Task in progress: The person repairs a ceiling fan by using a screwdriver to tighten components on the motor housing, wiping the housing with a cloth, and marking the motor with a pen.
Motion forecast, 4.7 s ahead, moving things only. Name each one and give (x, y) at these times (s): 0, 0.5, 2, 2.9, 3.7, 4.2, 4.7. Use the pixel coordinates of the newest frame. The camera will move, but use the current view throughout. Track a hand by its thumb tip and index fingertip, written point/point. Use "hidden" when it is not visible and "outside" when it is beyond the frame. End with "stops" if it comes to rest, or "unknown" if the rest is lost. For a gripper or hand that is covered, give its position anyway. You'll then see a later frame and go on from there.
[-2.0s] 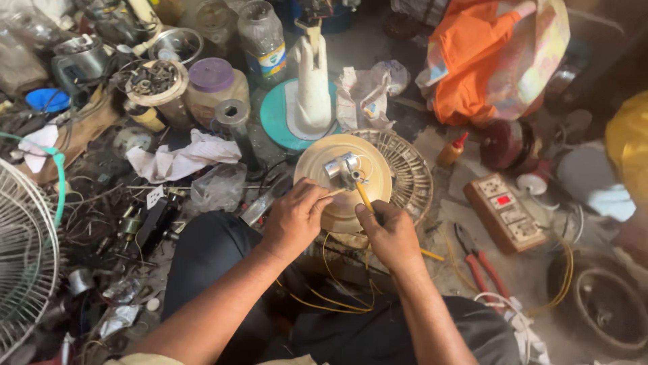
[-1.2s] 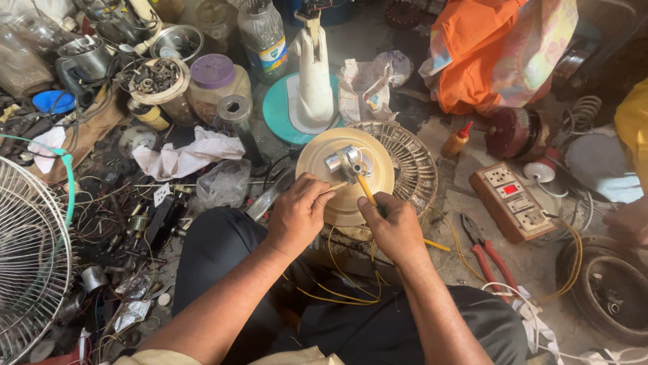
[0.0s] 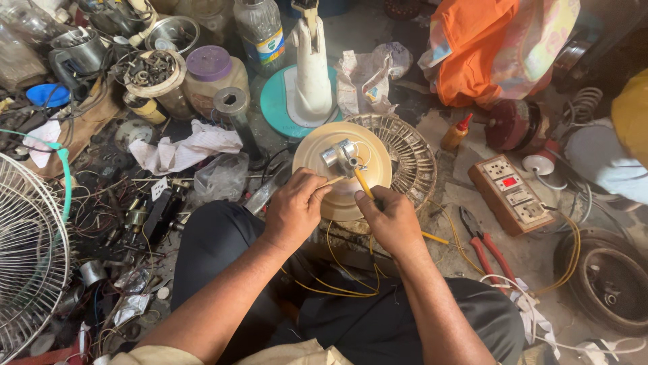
short green-handled screwdriver: (369, 192) (368, 192) (370, 192) (376, 190) (382, 189) (414, 184) (404, 172)
yellow test lead wire: (342, 294) (342, 294) (342, 295) (336, 294) (329, 297) (331, 304) (338, 302)
left hand: (329, 187)/(322, 184) (329, 186)/(323, 183) (331, 185)/(325, 182) (270, 170)/(283, 176) (295, 146)/(297, 154) (323, 152)/(322, 160) (309, 150)/(313, 156)
right hand: (359, 195)/(360, 200) (359, 194)/(361, 200) (362, 194)/(363, 197) (368, 191)/(368, 199) (372, 189)/(378, 192) (404, 180)/(411, 186) (394, 168)/(402, 173)

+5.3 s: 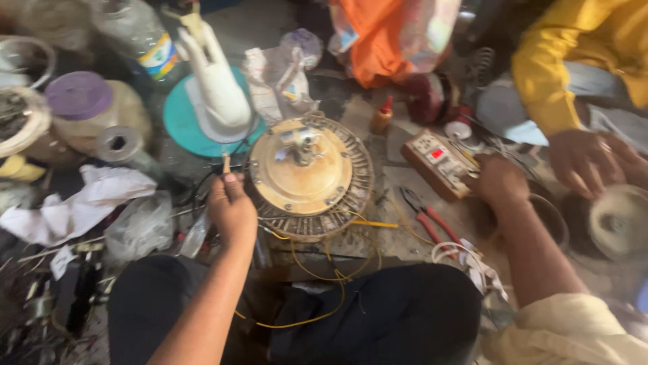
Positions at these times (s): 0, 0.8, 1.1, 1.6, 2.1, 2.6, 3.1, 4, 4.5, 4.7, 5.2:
cream ceiling fan motor: (301, 165) (301, 165) (302, 167) (261, 189) (254, 194) (255, 195) (252, 190) (262, 188) (259, 198) (265, 196) (274, 188)
short green-handled screwdriver: (474, 162) (496, 156) (381, 164) (362, 199) (326, 192) (316, 189) (308, 175) (351, 213) (319, 254) stops
long yellow-shafted screwdriver with green handle: (369, 223) (369, 223) (369, 223) (369, 223) (369, 223) (369, 223) (369, 223) (369, 223) (362, 240) (359, 247) (353, 262)
left hand: (227, 175)/(237, 179) (224, 194)/(192, 177) (260, 155)/(260, 157) (214, 177)/(218, 159) (209, 183)/(215, 170) (213, 185)/(221, 176) (218, 177)/(224, 169) (217, 184)/(224, 171) (214, 189)/(225, 180) (219, 184)/(229, 177) (228, 177)/(238, 174)
right hand: (464, 179)/(475, 158) (483, 166)/(497, 148) (378, 178)/(384, 163) (374, 212)/(375, 192) (340, 203)/(342, 185) (341, 198)/(327, 177) (350, 171)/(318, 167) (356, 221)/(369, 209) (371, 243)/(371, 232) (373, 237)/(371, 229) (384, 249)/(373, 244)

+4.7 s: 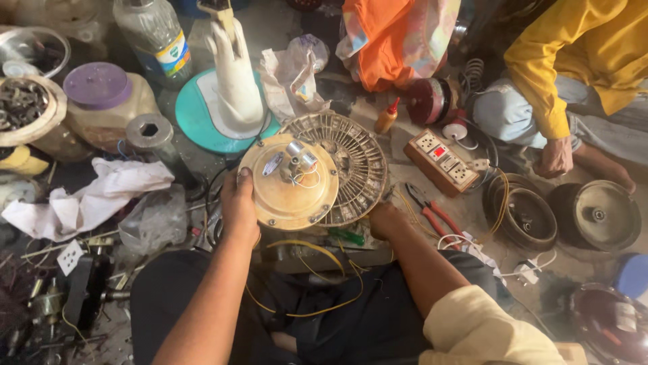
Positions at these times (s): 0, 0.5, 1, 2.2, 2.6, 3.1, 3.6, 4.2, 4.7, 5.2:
cream ceiling fan motor: (289, 181) (297, 175) (298, 175) (290, 175) (290, 175) (290, 173) (292, 169) (294, 161) (294, 169) (295, 175)
long yellow-shafted screwdriver with green handle: (367, 234) (361, 250) (428, 210) (486, 123) (438, 109) (431, 113) (422, 107) (451, 118) (433, 111) (434, 112)
left hand: (245, 170)/(251, 165) (253, 163)/(260, 162) (254, 165)/(252, 151) (247, 165)/(247, 151) (246, 164)/(248, 151) (246, 163)/(248, 150) (255, 149)/(254, 141) (250, 137)/(251, 129) (254, 145)/(255, 136) (255, 152)/(253, 146)
right hand: (378, 226)/(375, 219) (391, 236)/(379, 232) (430, 219)/(420, 192) (548, 62)/(547, 38) (517, 58)/(517, 37) (510, 65)/(504, 51) (510, 45)/(490, 44) (523, 83)/(503, 83) (514, 44)/(503, 89) (529, 59)/(489, 67)

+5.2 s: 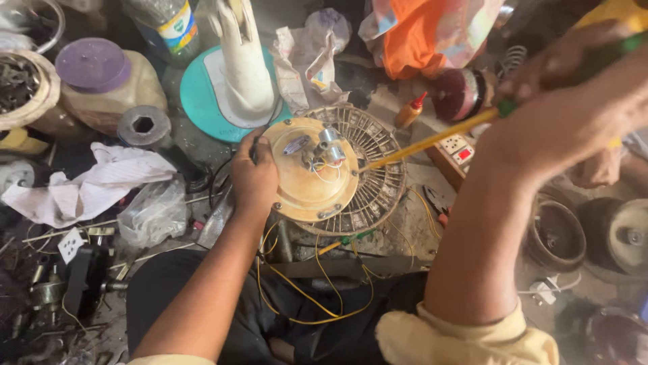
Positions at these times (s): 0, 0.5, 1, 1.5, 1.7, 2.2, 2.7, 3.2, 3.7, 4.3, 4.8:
cream ceiling fan motor: (307, 169) (298, 179) (297, 177) (296, 169) (296, 169) (295, 169) (294, 167) (297, 174) (297, 173) (298, 180) (299, 192)
long yellow-shafted screwdriver with green handle: (484, 118) (526, 135) (493, 145) (472, 143) (470, 139) (474, 144) (470, 148) (475, 148) (479, 151) (503, 146) (526, 175)
left hand: (264, 138)/(263, 130) (236, 170)/(232, 173) (245, 158)/(246, 154) (246, 152)/(243, 140) (244, 152)/(243, 140) (244, 153)/(243, 141) (243, 151)/(241, 140) (256, 143)/(254, 128) (258, 144)/(258, 130) (253, 161)/(252, 148) (244, 188)/(237, 181)
right hand: (635, 63)/(570, 68) outside/(610, 126) outside/(578, 131) outside/(559, 127) outside/(561, 124) outside/(561, 133) (647, 115)/(558, 140) (619, 108)/(554, 138) (628, 72)/(562, 110) (615, 120)/(562, 148) (647, 174)/(590, 199)

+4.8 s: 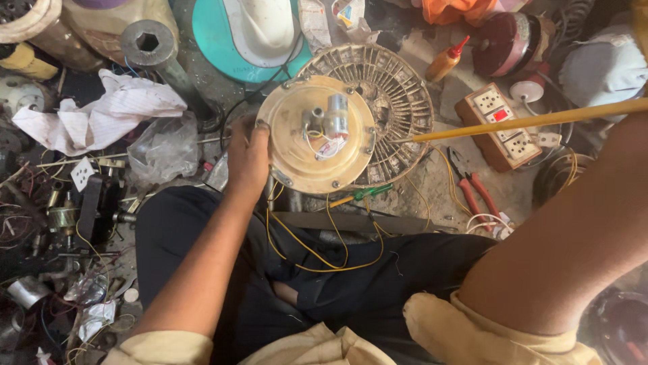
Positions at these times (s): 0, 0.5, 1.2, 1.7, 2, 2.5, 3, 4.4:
long yellow-shafted screwdriver with green handle: (567, 116) (571, 117) (547, 75) (509, 20) (503, 21) (494, 31) (486, 45) (461, 151)
left hand: (260, 123)/(254, 117) (262, 117)/(266, 109) (262, 110)/(269, 94) (263, 108)/(267, 96) (265, 105)/(270, 93) (269, 92)/(274, 82) (269, 91)/(275, 81) (270, 105)/(272, 95)
right hand: outside/(639, 143) outside/(644, 140) outside/(647, 72) outside/(613, 21) outside/(609, 11) outside/(607, 16) outside/(600, 23) (552, 73)/(535, 76)

